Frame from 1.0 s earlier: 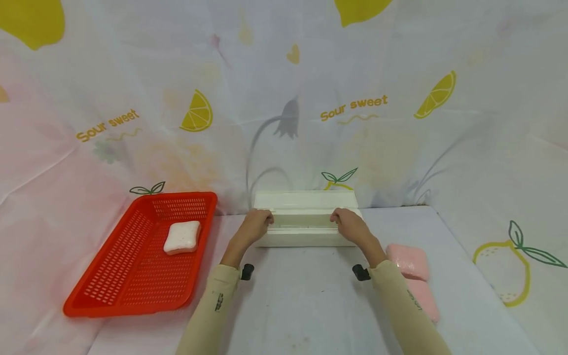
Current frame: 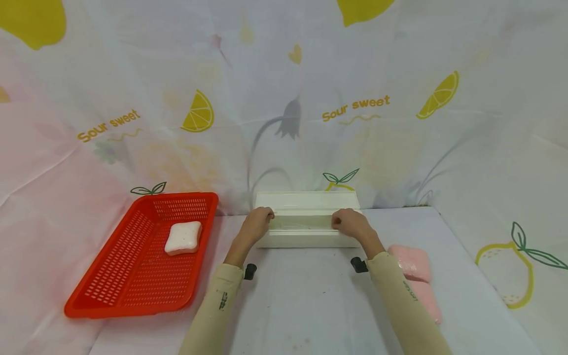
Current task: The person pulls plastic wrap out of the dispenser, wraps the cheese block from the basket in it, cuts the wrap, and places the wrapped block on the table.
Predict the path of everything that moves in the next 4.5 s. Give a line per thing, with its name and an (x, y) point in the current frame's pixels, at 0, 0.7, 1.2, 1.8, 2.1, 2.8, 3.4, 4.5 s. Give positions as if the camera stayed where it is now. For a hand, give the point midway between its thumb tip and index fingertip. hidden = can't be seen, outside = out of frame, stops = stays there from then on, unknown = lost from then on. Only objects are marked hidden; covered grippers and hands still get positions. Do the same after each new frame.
clear plastic wrap sheet: (304, 222) (304, 222) (304, 222) (304, 222) (304, 221) (306, 216) (308, 211) (309, 197)
left hand: (267, 218) (268, 217) (267, 222) (268, 225) (268, 221) (266, 206) (266, 198) (261, 174)
right hand: (330, 228) (329, 228) (329, 230) (329, 226) (330, 221) (335, 209) (339, 203) (346, 175)

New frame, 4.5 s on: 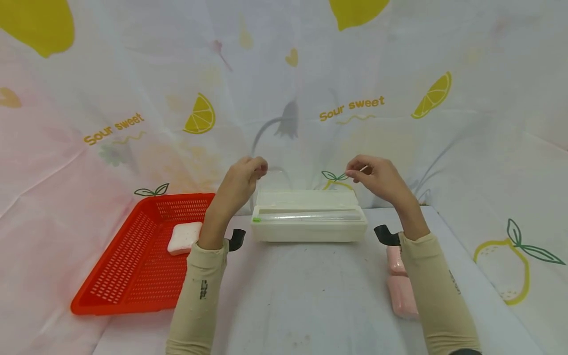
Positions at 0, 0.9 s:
clear plastic wrap sheet: (307, 194) (310, 182)
left hand: (260, 173) (258, 145)
right hand: (343, 173) (354, 151)

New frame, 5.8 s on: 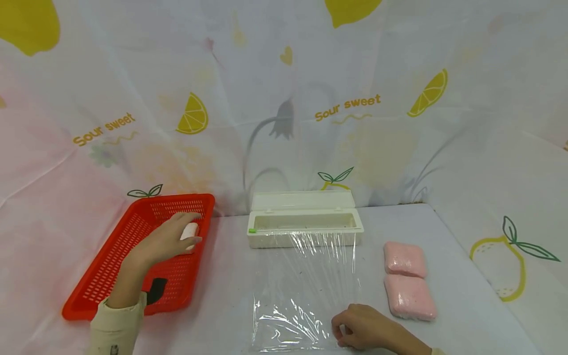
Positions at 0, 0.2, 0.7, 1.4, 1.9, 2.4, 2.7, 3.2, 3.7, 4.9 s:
white cheese block: (187, 235) (187, 235) (187, 235) (182, 239) (181, 240) (173, 232) (179, 230) (197, 242) (225, 256) (295, 283)
left hand: (195, 230) (184, 222) (176, 227) (176, 240) (174, 241) (165, 235) (170, 233) (189, 247) (218, 260) (289, 287)

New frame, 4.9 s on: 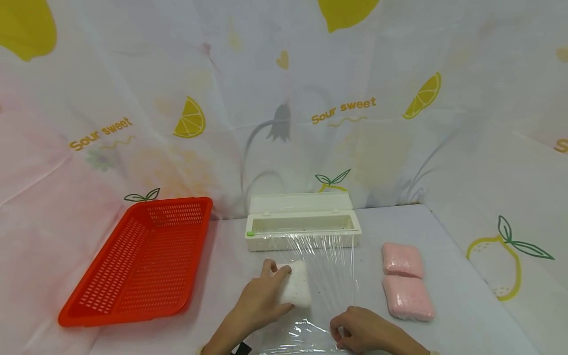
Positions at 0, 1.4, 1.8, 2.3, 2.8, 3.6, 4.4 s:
white cheese block: (294, 285) (304, 296) stops
clear plastic wrap sheet: (306, 289) (304, 291) (303, 291) (303, 289) (304, 278) stops
left hand: (288, 289) (285, 328) (271, 354) (263, 347) (266, 323) (267, 304) (290, 312)
right hand: (334, 347) (333, 347) (333, 348) (334, 343) (334, 313) (330, 299) (314, 312)

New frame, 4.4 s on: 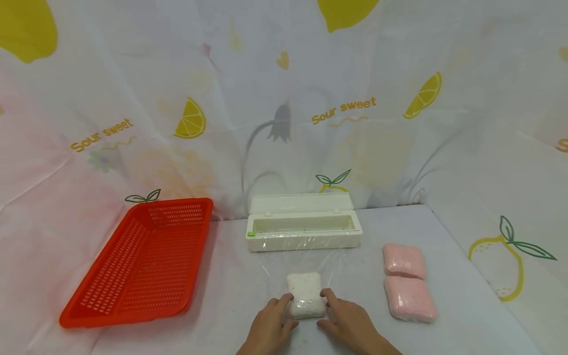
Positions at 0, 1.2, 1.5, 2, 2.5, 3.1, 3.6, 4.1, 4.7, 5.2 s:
white cheese block: (306, 294) (302, 258) (303, 254) stops
clear plastic wrap sheet: (304, 275) (302, 253) stops
green cutter slider: (251, 234) (251, 234) (251, 234) (251, 234) (251, 234) (251, 234) (251, 234) (250, 234) (259, 234) (356, 231)
left hand: (291, 312) (285, 248) (286, 243) (275, 239) (249, 230) stops
right hand: (315, 313) (310, 247) (309, 241) (311, 241) (314, 237) (305, 229) (258, 229) (244, 234) (257, 234) (353, 232)

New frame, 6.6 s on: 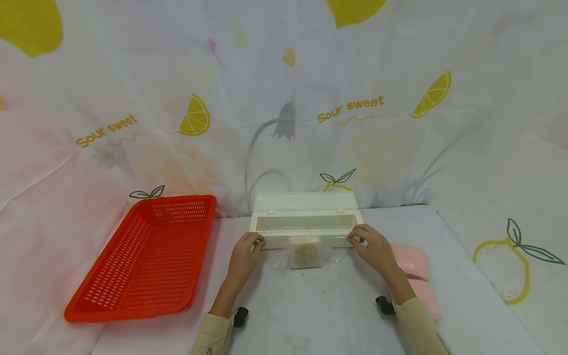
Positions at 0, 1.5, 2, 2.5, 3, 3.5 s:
white cheese block: (305, 252) (305, 256) (305, 257) (305, 269) (306, 302) (307, 308)
clear plastic wrap sheet: (305, 249) (305, 257) (305, 258) (305, 271) (306, 305) (307, 310)
left hand: (260, 244) (280, 258) (283, 256) (286, 253) (300, 277) (306, 280)
right hand: (345, 241) (320, 254) (318, 256) (321, 278) (318, 329) (316, 339)

